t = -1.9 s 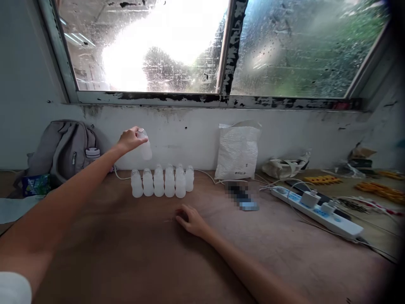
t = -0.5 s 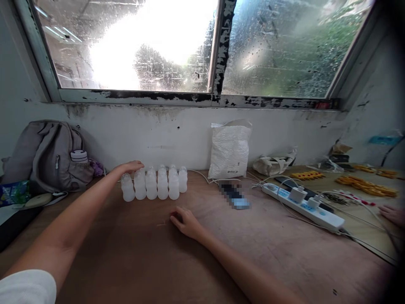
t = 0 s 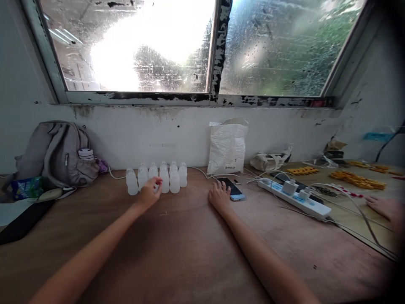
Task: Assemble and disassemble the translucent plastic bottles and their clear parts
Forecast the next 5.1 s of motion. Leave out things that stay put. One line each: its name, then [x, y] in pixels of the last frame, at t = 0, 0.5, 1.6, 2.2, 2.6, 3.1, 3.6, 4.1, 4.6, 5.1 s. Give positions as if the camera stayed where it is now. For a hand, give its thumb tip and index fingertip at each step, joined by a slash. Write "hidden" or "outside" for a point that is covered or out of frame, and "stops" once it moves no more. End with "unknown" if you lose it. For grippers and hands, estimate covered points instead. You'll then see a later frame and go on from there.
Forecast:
translucent plastic baby bottle: [183, 176] [183, 176] [183, 176] [186, 180] [192, 196] [178, 212] [178, 212] [179, 216] [178, 216] [181, 219]
clear dome bottle cap: [183, 165] [183, 165] [183, 165] [194, 171] [206, 193] [191, 206] [189, 211] hidden hidden hidden
white bottle screw ring: [183, 168] [183, 168] [183, 168] [191, 174] [203, 194] [188, 208] [187, 211] [186, 213] [186, 214] [190, 213]
left hand: [160, 185]/[162, 181] [165, 206]/[167, 202] [167, 207]/[169, 203] [166, 209]/[170, 209] [170, 213]/[176, 206] [177, 220]/[178, 206] [177, 219]/[180, 204] [176, 221]/[178, 209] [177, 224]/[180, 211] [181, 230]/[183, 221]
right hand: [211, 190]/[212, 184] [218, 191]/[221, 186] [192, 191]/[190, 185] [188, 172]/[192, 167] [206, 185]/[205, 190] [188, 198]/[190, 202] [185, 199]/[186, 205] [185, 201]/[190, 214] [187, 202]/[193, 215] [189, 201]/[196, 214]

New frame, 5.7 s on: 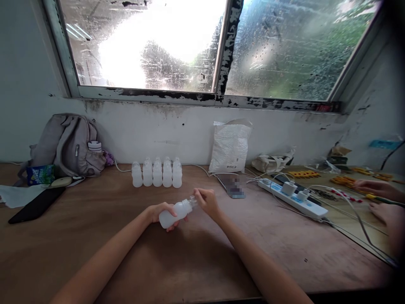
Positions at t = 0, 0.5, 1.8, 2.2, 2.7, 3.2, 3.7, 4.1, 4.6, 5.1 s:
translucent plastic baby bottle: [172, 215] [165, 205] [186, 215] [183, 224] [175, 205] [175, 208] [175, 206] [166, 193] [174, 191] [181, 193]
clear dome bottle cap: [193, 200] [213, 191] stops
white bottle screw ring: [187, 205] [173, 192] [197, 201] [196, 203] [183, 192] [186, 194] [190, 187] [184, 202] [182, 205] hidden
clear silicone bottle nipple: hidden [176, 186] hidden hidden [187, 186] [190, 188] [195, 183] [185, 200] hidden hidden
left hand: [175, 216]/[186, 220] [168, 200]/[177, 202] [190, 226]/[190, 220] [180, 225]/[194, 228] [174, 210]/[184, 208] [178, 211]/[186, 210] [178, 209]/[186, 208] [168, 190]/[176, 191] [171, 193]/[178, 192] [177, 196]/[178, 190]
right hand: [196, 189]/[195, 199] [210, 193]/[213, 185] [187, 197]/[195, 204] [188, 200]/[188, 202] [193, 191]/[189, 189] [188, 197]/[184, 190] [193, 190]/[188, 184] [184, 208]/[183, 198] [185, 198]/[183, 193] [182, 198]/[181, 193]

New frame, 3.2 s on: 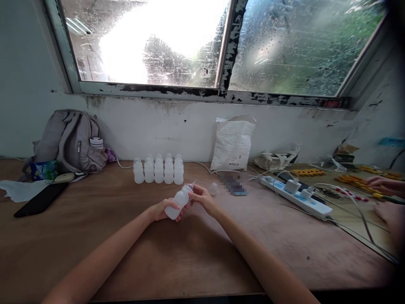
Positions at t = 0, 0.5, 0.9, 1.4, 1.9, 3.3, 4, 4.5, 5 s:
translucent plastic baby bottle: [177, 204] [177, 203] [168, 190] [176, 187] [183, 190] [187, 169] stops
white bottle screw ring: [187, 191] [191, 184] [185, 199] [184, 202] hidden [184, 199] [180, 201] [180, 200] [174, 196]
clear silicone bottle nipple: [192, 185] [196, 180] [186, 197] hidden hidden [185, 196] [182, 200] [184, 200] [185, 198]
left hand: [179, 208]/[188, 207] [179, 206]/[187, 205] [169, 187]/[177, 187] [172, 189]/[179, 189] [178, 193]/[180, 187] [185, 203]/[184, 195] [186, 206]/[186, 196] [186, 208]/[185, 196] [180, 202]/[178, 194]
right hand: [190, 193]/[186, 187] [195, 186]/[190, 181] [185, 204]/[185, 195] [186, 195]/[184, 190] [184, 195]/[183, 190] [193, 177]/[191, 176] [184, 199]/[183, 198] [184, 199]/[184, 198] [186, 198]/[185, 193]

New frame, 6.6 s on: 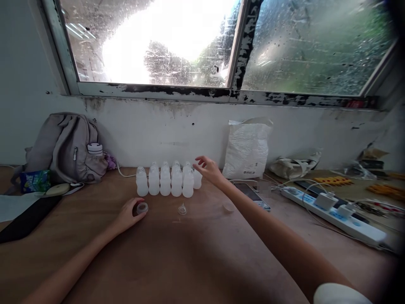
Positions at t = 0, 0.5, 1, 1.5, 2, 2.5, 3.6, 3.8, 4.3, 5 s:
translucent plastic baby bottle: [188, 183] [193, 187] [193, 230] [193, 239] [190, 240] [178, 220] [190, 225] [191, 231] [198, 237] [199, 242]
clear dome bottle cap: [189, 170] [203, 179] [212, 230] [217, 234] [220, 234] [223, 206] stops
white bottle screw ring: [189, 174] [199, 180] [207, 230] [210, 234] [210, 233] [187, 203] [201, 213] [207, 222] [217, 225] [219, 230]
clear silicone bottle nipple: hidden hidden hidden hidden hidden [192, 196] [207, 208] hidden hidden hidden
left hand: [144, 212]/[144, 201] [158, 208]/[156, 196] [187, 243]/[189, 224] [194, 258]/[195, 253] [181, 246]/[188, 262] [181, 226]/[188, 229] [192, 236]/[191, 226] [197, 250]/[195, 233] [202, 254]/[198, 233] [207, 267]/[201, 250]
right hand: [195, 165]/[195, 161] [196, 186]/[199, 175] [208, 214]/[211, 231] [217, 222]/[223, 240] [226, 228]/[217, 229] [223, 203]/[223, 199] [211, 217]/[205, 208] [210, 221]/[207, 218] [211, 217]/[215, 226] [214, 221]/[223, 233]

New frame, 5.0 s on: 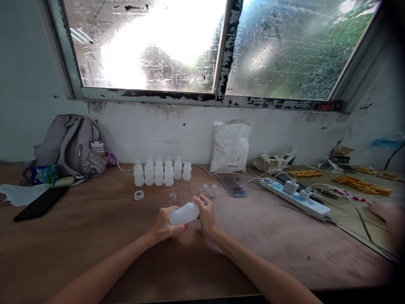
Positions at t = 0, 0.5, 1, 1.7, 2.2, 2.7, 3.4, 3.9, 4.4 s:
translucent plastic baby bottle: [184, 215] [173, 203] [173, 209] [172, 208] [169, 197] [176, 201] [184, 179] [178, 177] [178, 177]
white bottle screw ring: [198, 204] [185, 191] [187, 203] [186, 201] [187, 209] [184, 210] stops
clear silicone bottle nipple: hidden [190, 186] [192, 202] [192, 199] [189, 206] [185, 205] stops
left hand: [186, 227]/[184, 217] [167, 200]/[177, 210] [171, 209]/[174, 216] [171, 209]/[174, 214] [172, 209]/[170, 197] [176, 213]/[174, 198] [171, 204]/[167, 193] [169, 205]/[171, 199] [169, 206]/[171, 200]
right hand: [194, 196]/[201, 205] [192, 196]/[195, 187] [191, 196]/[192, 202] [191, 199]/[190, 197] [189, 209]/[186, 202] [187, 201]/[190, 186] [183, 182]/[188, 177] [180, 186]/[183, 177] [185, 184]/[184, 179]

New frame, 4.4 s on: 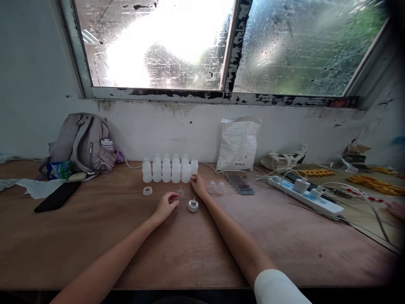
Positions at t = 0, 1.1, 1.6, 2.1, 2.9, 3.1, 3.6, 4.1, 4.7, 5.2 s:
white bottle screw ring: [193, 205] [180, 206] [180, 205] [180, 205] [171, 197] [164, 194] [160, 191] [159, 190] [157, 190] [161, 191]
clear silicone bottle nipple: [194, 201] [182, 205] [183, 204] [183, 204] [190, 197] [190, 194] [187, 193] stops
left hand: [178, 202]/[180, 196] [186, 212]/[188, 203] [184, 211]/[187, 201] [186, 211]/[187, 201] [175, 202]/[174, 193] [169, 196]/[167, 190] [162, 193]/[154, 183] [163, 192]/[161, 187] [159, 192]/[157, 185] [159, 188]/[162, 184]
right hand: [192, 181]/[191, 176] [184, 210]/[181, 205] [187, 209]/[183, 205] [188, 208]/[184, 204] [193, 201]/[187, 196] [193, 196]/[190, 187] [190, 194]/[188, 187] [189, 194]/[188, 188] [189, 194]/[187, 188] [187, 192]/[185, 188]

